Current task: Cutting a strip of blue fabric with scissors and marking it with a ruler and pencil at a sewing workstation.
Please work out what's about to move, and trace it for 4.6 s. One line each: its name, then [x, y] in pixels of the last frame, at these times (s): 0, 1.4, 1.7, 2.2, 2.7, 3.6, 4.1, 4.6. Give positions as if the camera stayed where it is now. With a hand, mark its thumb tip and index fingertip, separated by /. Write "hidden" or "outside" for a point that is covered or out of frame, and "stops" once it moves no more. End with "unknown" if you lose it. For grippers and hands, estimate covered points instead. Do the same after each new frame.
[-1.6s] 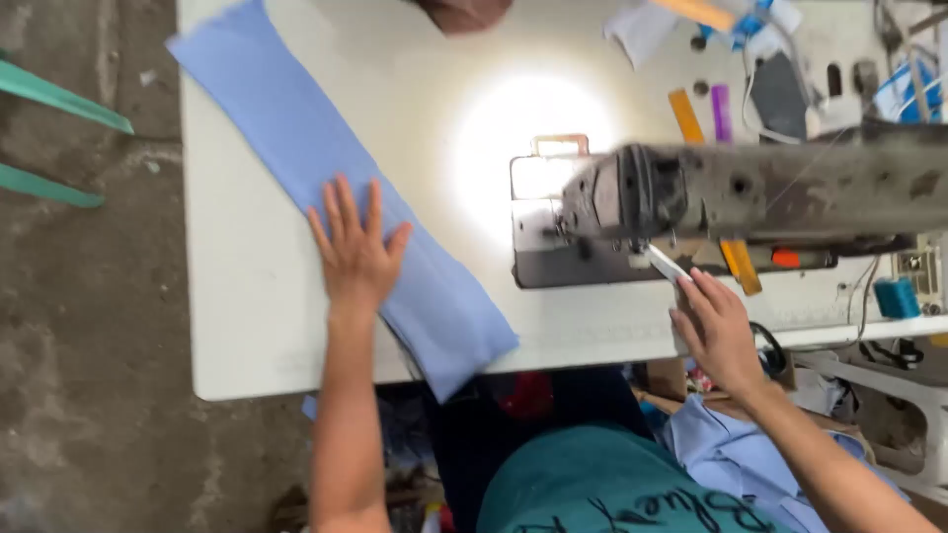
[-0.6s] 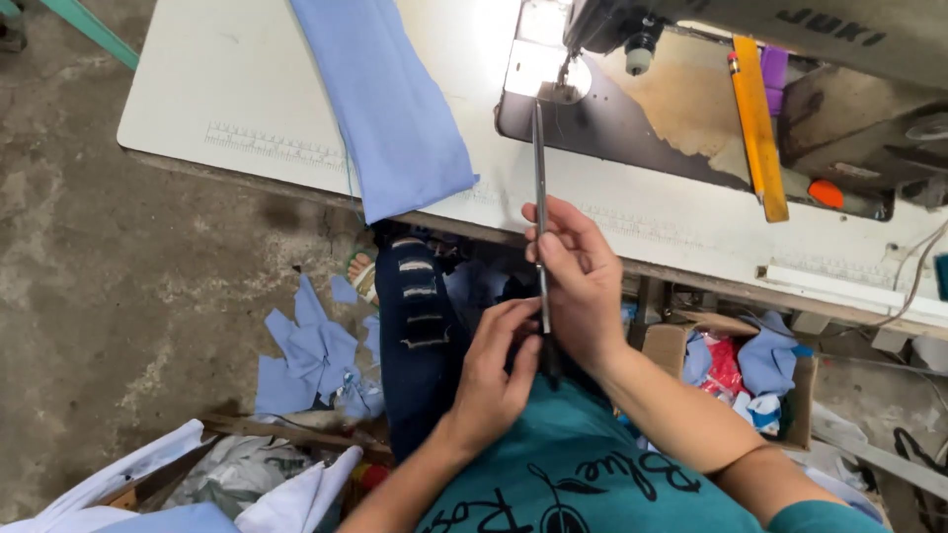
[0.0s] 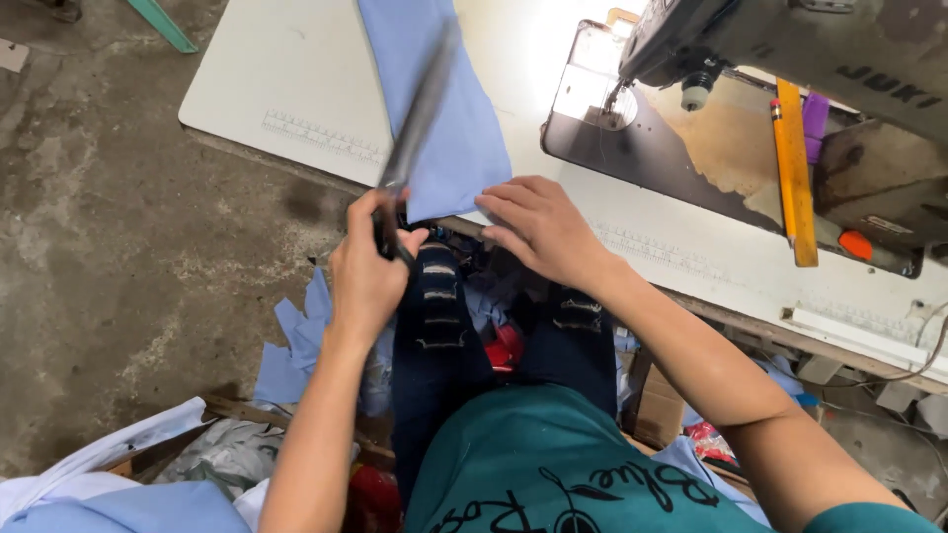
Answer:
wide blue fabric strip: [415, 67] [417, 69] [430, 81] [435, 99] [439, 90] stops
black-handled scissors: [397, 170] [423, 175] [398, 234] [482, 368] [507, 321] [514, 282] [511, 299] [507, 277]
left hand: [426, 232]/[389, 198] [421, 225]/[405, 186] [451, 303]/[409, 248] [528, 431]/[508, 383] [556, 374]/[530, 335] [559, 339]/[538, 302] [556, 354]/[540, 327] [549, 331]/[532, 302]
right hand: [480, 231]/[477, 203] [471, 218]/[461, 204] [499, 237]/[492, 217] [503, 216]/[496, 211] [518, 214]/[506, 211] [529, 206]/[513, 206] [522, 217]/[511, 216] [535, 233]/[518, 236]

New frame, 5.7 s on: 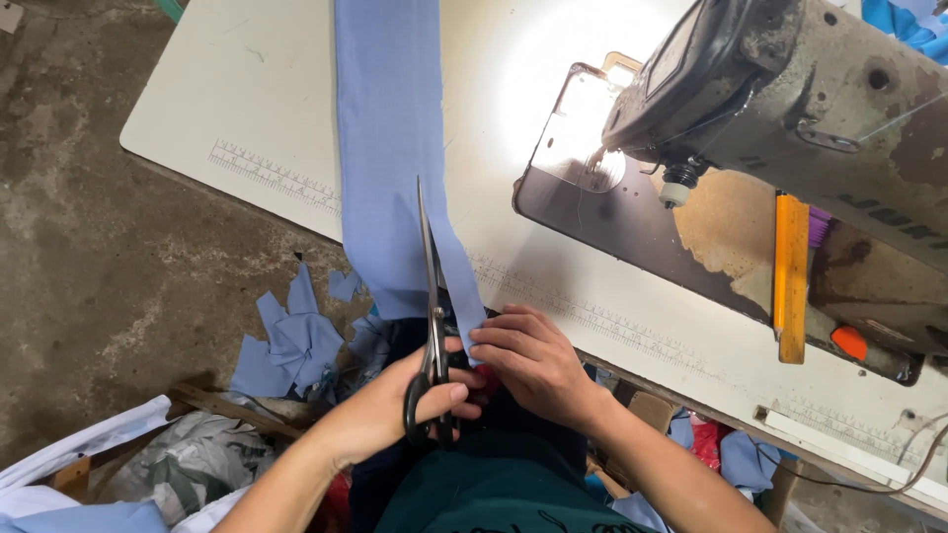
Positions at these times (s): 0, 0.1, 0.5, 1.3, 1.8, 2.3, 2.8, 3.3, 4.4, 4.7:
wide blue fabric strip: [388, 118] [388, 114] [382, 106] [373, 92] [376, 90] [382, 66] [410, 180] [409, 188] stops
black-handled scissors: [436, 314] [432, 307] [421, 302] [402, 263] [396, 256] [393, 270] [406, 361] [398, 362] [388, 374] [397, 349]
narrow blue fabric offcut: [461, 281] [459, 278] [455, 272] [449, 273] [449, 267] [450, 270] [433, 295] [427, 294] [416, 301] [420, 292]
left hand: [463, 382]/[470, 343] [457, 375]/[462, 337] [444, 374]/[453, 336] [420, 332]/[433, 301] [412, 321]/[426, 299] [404, 335]/[420, 307] [407, 436]/[425, 401] [394, 434]/[420, 394] [380, 452]/[404, 393] [393, 420]/[416, 365]
right hand: [489, 351]/[475, 350] [489, 356]/[474, 352] [485, 360]/[475, 356] [487, 373]/[476, 370] [489, 377]/[480, 375] [500, 396]/[483, 390] [448, 251]/[458, 223] [437, 248]/[448, 215] [431, 223]/[470, 162] [437, 218]/[473, 155]

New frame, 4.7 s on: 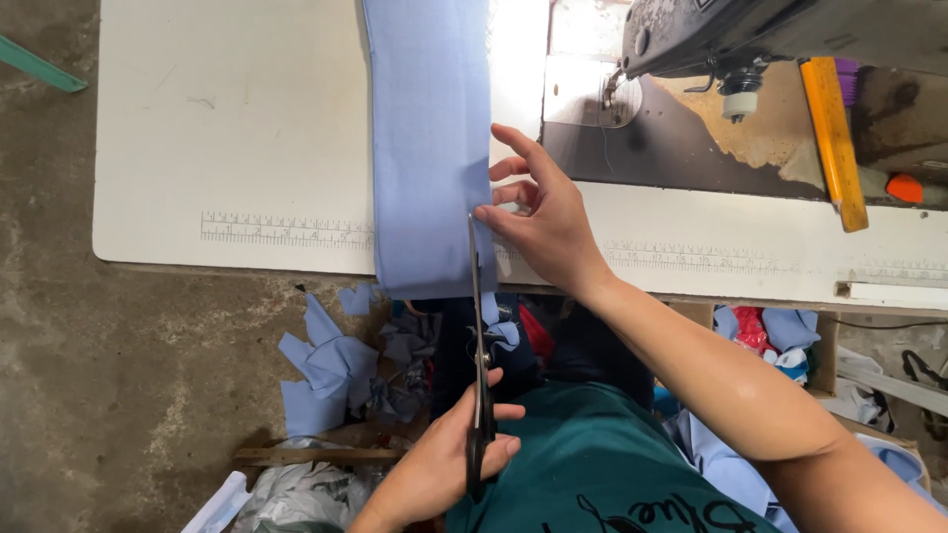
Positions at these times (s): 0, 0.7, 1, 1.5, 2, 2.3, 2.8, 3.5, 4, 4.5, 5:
wide blue fabric strip: [430, 192] [434, 186] [435, 185] [435, 173] [436, 169] [439, 166] [434, 164] [432, 153] [428, 141] [429, 118] [429, 91]
black-handled scissors: [483, 358] [484, 335] [484, 339] [485, 309] [479, 278] [478, 272] [481, 239] [480, 191] [480, 170] [475, 140] [469, 110]
narrow blue fabric offcut: [489, 296] [495, 289] [499, 281] [506, 263] [508, 247] [510, 241] [511, 233] [514, 199] [524, 178] [527, 151] [532, 141]
left hand: [517, 432]/[502, 366] [514, 408]/[506, 349] [518, 417]/[513, 361] [517, 382]/[512, 335] [510, 354]/[506, 314] [508, 348]/[504, 311] [514, 311]/[506, 284] [511, 256]/[509, 242] [512, 231]/[507, 221] [504, 204]/[503, 196] [501, 181]/[489, 168]
right hand: [477, 213]/[493, 132] [485, 215]/[506, 135] [485, 218]/[498, 142] [489, 220]/[490, 164] [492, 224]/[485, 186] [494, 229]/[486, 189] [499, 231]/[487, 192] [505, 231]/[491, 198] [520, 233]/[502, 200] [527, 234]/[514, 200] [539, 240]/[524, 205]

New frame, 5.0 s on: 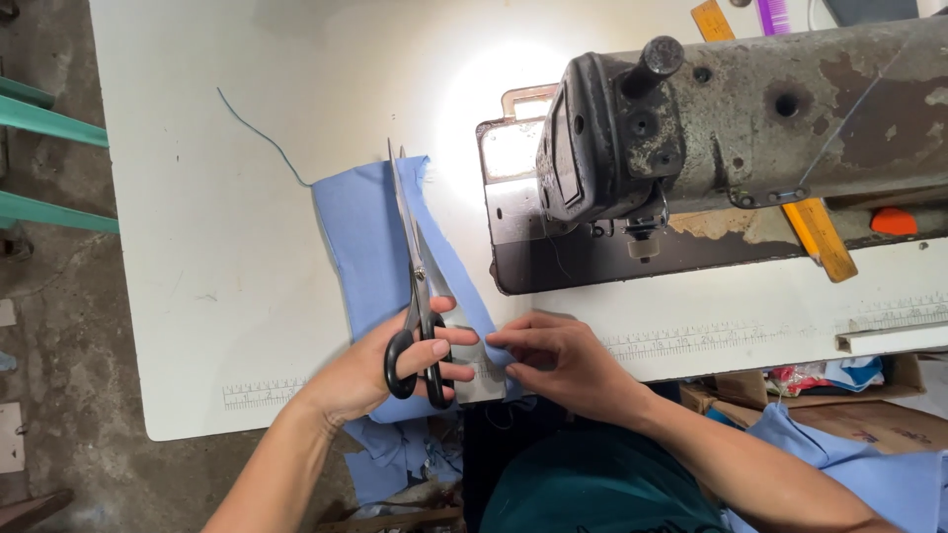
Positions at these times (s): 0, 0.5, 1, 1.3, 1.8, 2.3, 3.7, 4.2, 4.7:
wide blue fabric strip: [373, 281] [365, 267] [362, 269] [381, 327] [532, 494] [884, 478] outside [755, 393] [474, 383]
black-handled scissors: [418, 274] [411, 246] [404, 241] [272, 317] [348, 390] [679, 197] hidden hidden [741, 171]
narrow blue fabric offcut: [471, 303] [475, 296] [548, 427] [534, 461] hidden hidden hidden hidden hidden
left hand: [450, 346]/[452, 306] [437, 313]/[447, 277] [416, 319]/[446, 276] [321, 415]/[344, 314] [375, 494]/[373, 402] [708, 285]/[670, 196] outside outside/[471, 507] unknown
right hand: [507, 370]/[488, 337] [519, 368]/[501, 339] [652, 493]/[603, 484] [401, 246]/[399, 221] [587, 479]/[567, 421] outside outside unknown

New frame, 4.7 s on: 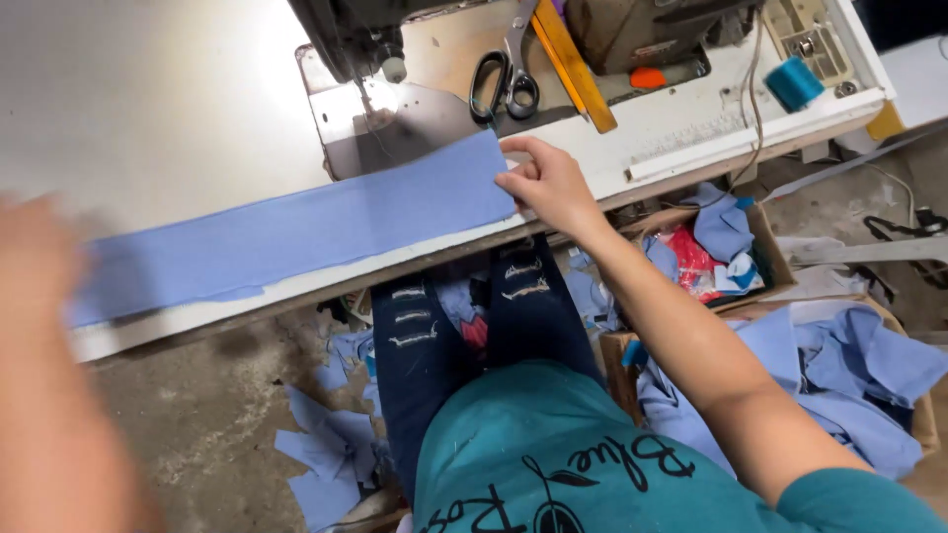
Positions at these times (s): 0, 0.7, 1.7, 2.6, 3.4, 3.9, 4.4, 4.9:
wide blue fabric strip: [289, 237] [303, 207] [307, 201] [305, 205] [322, 198] [324, 191] [330, 183] [337, 177]
black-handled scissors: [514, 52] [514, 52] [512, 48] [479, 87] [440, 340] [448, 295] [457, 279] [454, 283]
right hand: [500, 177]/[497, 155] [516, 207]/[504, 197] [505, 218]/[502, 194] [507, 222]/[499, 197] [507, 201]/[507, 191] [508, 206]/[508, 191] [510, 203]/[510, 189] [514, 200]/[510, 188]

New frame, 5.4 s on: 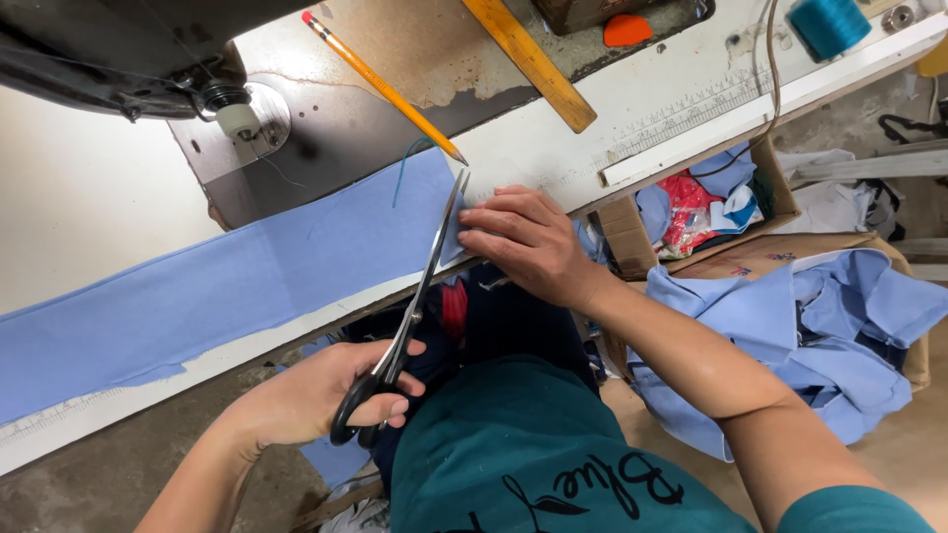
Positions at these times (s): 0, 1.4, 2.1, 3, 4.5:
wide blue fabric strip: [207, 289] [223, 259] [144, 347] [77, 417] [56, 434]
black-handled scissors: [410, 318] [137, 440] outside outside outside
left hand: [408, 402]/[431, 357] [161, 502]/[206, 409] outside outside outside
right hand: [468, 246]/[461, 235] [399, 264]/[354, 203] outside outside outside

